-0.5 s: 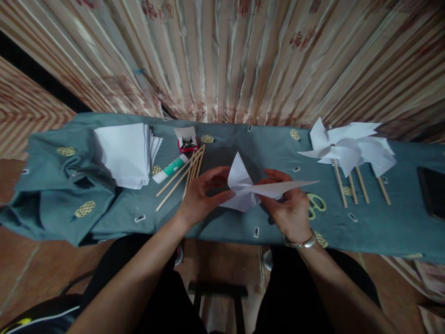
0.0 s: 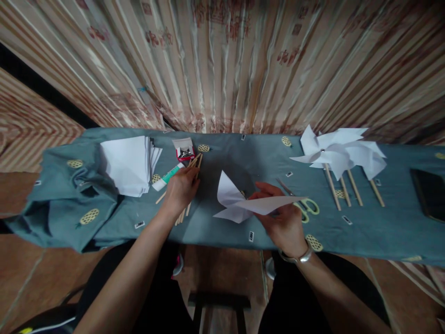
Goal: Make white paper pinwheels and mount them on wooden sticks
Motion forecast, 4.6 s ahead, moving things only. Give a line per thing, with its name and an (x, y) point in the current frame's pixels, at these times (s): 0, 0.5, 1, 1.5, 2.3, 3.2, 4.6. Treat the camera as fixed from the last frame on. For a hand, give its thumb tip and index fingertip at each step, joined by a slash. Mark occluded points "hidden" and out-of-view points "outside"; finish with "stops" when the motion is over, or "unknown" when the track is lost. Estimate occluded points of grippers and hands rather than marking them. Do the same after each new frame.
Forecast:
white paper pinwheel: (243, 204) (248, 206) (253, 208) (258, 204) (260, 204) (261, 206) (277, 219)
wooden stick: (191, 184) (216, 178) (243, 190) (251, 192) (257, 193) (258, 194) (248, 205)
left hand: (195, 180)/(200, 172) (216, 183)/(219, 178) (244, 202)/(240, 200) (243, 203)/(233, 216) (243, 207)/(234, 217) (240, 209)/(232, 218) (237, 210)/(249, 209)

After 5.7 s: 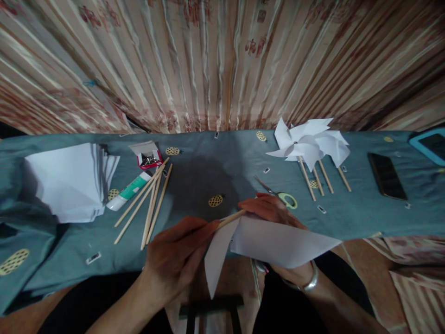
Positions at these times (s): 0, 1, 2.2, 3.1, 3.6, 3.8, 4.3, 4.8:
white paper pinwheel: (250, 238) (246, 235) (222, 184) (209, 165) (221, 161) (225, 159) (221, 157) (236, 165)
wooden stick: (221, 223) (220, 223) hidden (198, 220) (209, 208) (214, 202) (202, 193) (212, 194)
left hand: (204, 240)/(222, 227) (206, 234)/(220, 226) (215, 209)/(211, 211) (210, 197)/(206, 194) (215, 207)/(216, 198) (215, 213)/(216, 207) (199, 202)/(204, 196) (206, 202)/(213, 199)
right hand: (248, 228)/(240, 207) (245, 220)/(233, 209) (255, 193)/(271, 159) (192, 244)/(192, 252) (204, 233)/(200, 237) (209, 227)/(205, 230) (263, 178)/(259, 174) (276, 173)/(272, 164)

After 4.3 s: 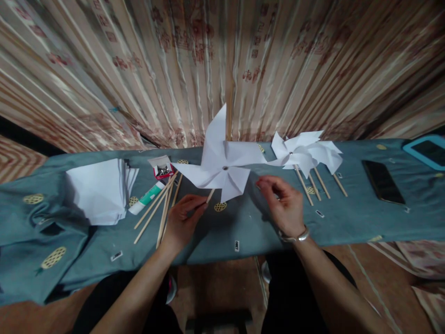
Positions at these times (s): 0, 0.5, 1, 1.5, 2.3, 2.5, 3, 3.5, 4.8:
white paper pinwheel: (225, 167) (237, 173) (231, 167) (228, 167) (227, 167) (226, 165) (232, 169) (229, 168) (234, 169)
wooden stick: (209, 198) (218, 199) (213, 202) (214, 202) (213, 209) (213, 208) (216, 208) (217, 204) (219, 207)
left hand: (207, 205)/(211, 200) (213, 205)/(218, 203) (212, 205)/(215, 203) (213, 204)/(217, 202) (214, 205)/(217, 206) (214, 205)/(218, 201) (217, 209)/(221, 205) (216, 207)/(220, 204) (220, 210)/(223, 205)
right hand: (261, 183)/(258, 180) (271, 179)/(267, 172) (258, 186)/(256, 185) (240, 195)/(241, 203) (227, 207)/(227, 211) (254, 186)/(253, 191) (258, 184)/(262, 181) (242, 197)/(245, 193) (257, 187)/(260, 186)

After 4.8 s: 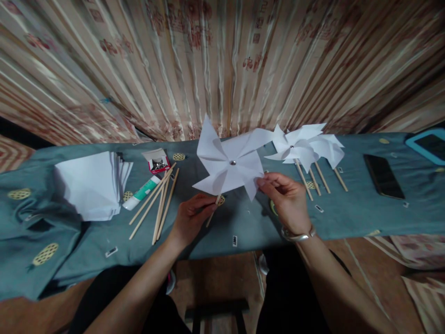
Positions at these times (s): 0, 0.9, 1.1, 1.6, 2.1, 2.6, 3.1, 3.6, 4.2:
white paper pinwheel: (232, 163) (230, 164) (230, 165) (213, 158) (258, 131) (288, 138) (284, 146) (292, 136) (283, 146)
wooden stick: (216, 202) (217, 214) (220, 205) (219, 201) (257, 184) (297, 174) (296, 176) (302, 176) (295, 177)
right hand: (256, 182)/(259, 181) (230, 197)/(233, 208) (223, 205)/(225, 207) (217, 222)/(219, 225) (251, 197)/(252, 205) (298, 185)/(299, 188) (295, 184)/(297, 188) (299, 180)/(301, 182) (296, 182)/(302, 186)

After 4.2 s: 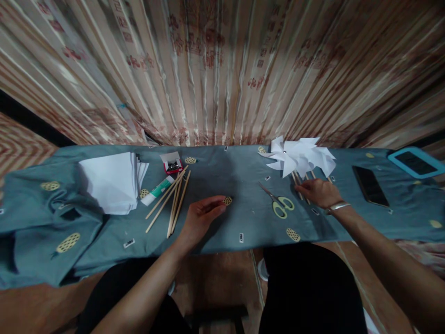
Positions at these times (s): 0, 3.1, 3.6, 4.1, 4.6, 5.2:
folded white paper triangle: hidden (109, 182) (164, 191) (236, 219) (236, 213) (232, 213)
right hand: (296, 188)/(301, 191) (111, 215)/(121, 215) (178, 212)/(178, 214) (261, 234)/(257, 231) (251, 211)/(249, 212) (250, 208)/(249, 209)

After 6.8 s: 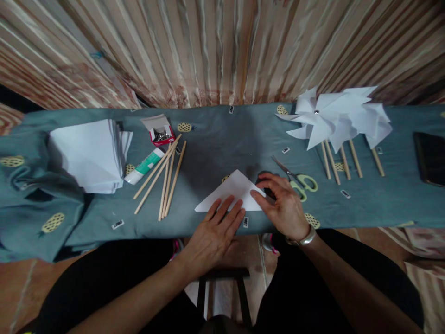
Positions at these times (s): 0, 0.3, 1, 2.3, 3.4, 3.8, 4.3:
folded white paper triangle: (235, 193) (235, 192) (238, 196) (243, 204) (221, 208) (227, 217) (230, 216)
green-handled scissors: (296, 180) (296, 180) (296, 180) (296, 180) (266, 202) (265, 224) (261, 227)
left hand: (236, 239)/(245, 211) (237, 237)/(246, 210) (195, 243)/(203, 222) (211, 223)/(209, 210) (222, 180)/(220, 185) (231, 190)/(228, 193) (232, 194)/(230, 197)
right hand: (253, 193)/(255, 188) (247, 206)/(253, 186) (281, 204)/(271, 188) (262, 224)/(258, 210) (267, 217)/(256, 198) (256, 237)/(246, 215) (253, 243)/(246, 214)

